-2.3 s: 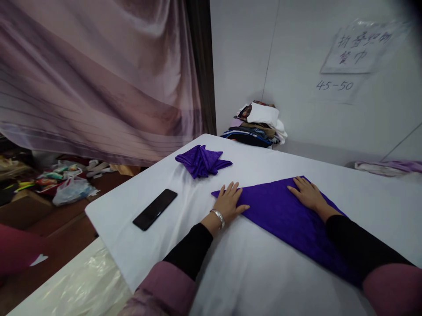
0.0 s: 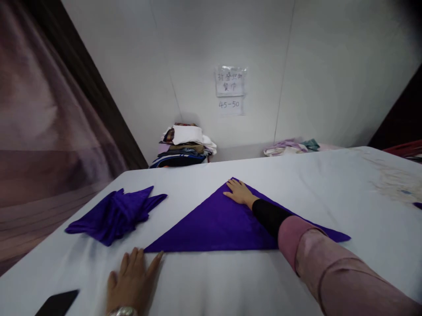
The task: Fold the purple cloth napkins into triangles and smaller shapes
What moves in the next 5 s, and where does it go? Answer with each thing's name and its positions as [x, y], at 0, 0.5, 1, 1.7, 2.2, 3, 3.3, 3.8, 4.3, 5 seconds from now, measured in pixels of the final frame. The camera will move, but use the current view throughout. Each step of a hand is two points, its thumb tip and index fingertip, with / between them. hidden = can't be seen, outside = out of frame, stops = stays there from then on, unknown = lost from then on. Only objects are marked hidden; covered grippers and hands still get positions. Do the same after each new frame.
purple cloth napkin: [231, 222] [232, 222] [231, 223] [233, 222] [232, 217] [237, 213] [237, 213] [235, 215] [234, 221] [234, 215]
left hand: [144, 271]/[156, 252] [202, 231]/[190, 218] [202, 232]/[190, 219] [202, 232]/[190, 219] [201, 231]/[190, 218] stops
right hand: [224, 193]/[226, 183] [224, 193]/[226, 183] [223, 192]/[226, 183] [230, 182]/[234, 176] [227, 238]/[224, 215] [305, 236]/[300, 214] [321, 235]/[318, 215] [314, 238]/[314, 213] [245, 267]/[245, 230] [338, 254]/[333, 230]

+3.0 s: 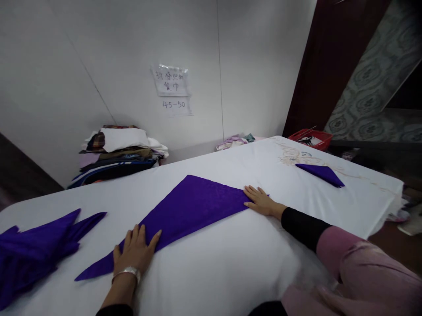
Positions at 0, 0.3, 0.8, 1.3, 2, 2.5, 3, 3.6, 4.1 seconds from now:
right hand: [245, 204]/[242, 190] [254, 199]/[253, 187] [249, 202]/[248, 186] [203, 243]/[201, 216] [263, 207]/[261, 194] [204, 218]/[202, 200] [204, 201]/[204, 190] [198, 199]/[200, 186] [212, 190]/[214, 181]

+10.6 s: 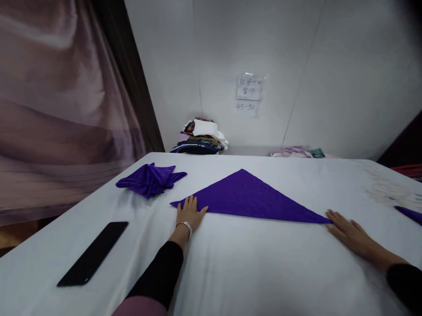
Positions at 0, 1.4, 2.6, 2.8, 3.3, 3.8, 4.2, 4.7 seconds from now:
left hand: [206, 206]/[196, 198] [207, 207]/[196, 198] [216, 205]/[205, 195] [239, 204]/[233, 194] [221, 203]/[213, 193] [184, 194]/[178, 189] [177, 190]/[173, 190] [225, 201]/[221, 191]
right hand: [328, 227]/[325, 214] [325, 237]/[322, 221] [225, 231]/[220, 214] stops

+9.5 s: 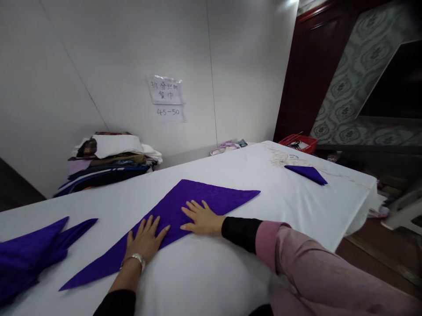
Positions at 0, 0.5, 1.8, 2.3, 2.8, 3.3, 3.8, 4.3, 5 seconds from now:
left hand: [160, 234]/[167, 225] [161, 232]/[164, 222] [160, 234]/[165, 224] [160, 233]/[166, 224] [160, 233]/[165, 223] [163, 230]/[163, 219] [161, 232]/[166, 222] [170, 228]/[161, 218] [172, 229]/[162, 219]
right hand: [181, 229]/[182, 208] [239, 198]/[242, 188] [259, 193]/[258, 193] [260, 193]/[259, 194] [251, 190]/[249, 186] [220, 201]/[223, 190] [245, 198]/[248, 188] [256, 199]/[252, 195] [177, 239]/[174, 224]

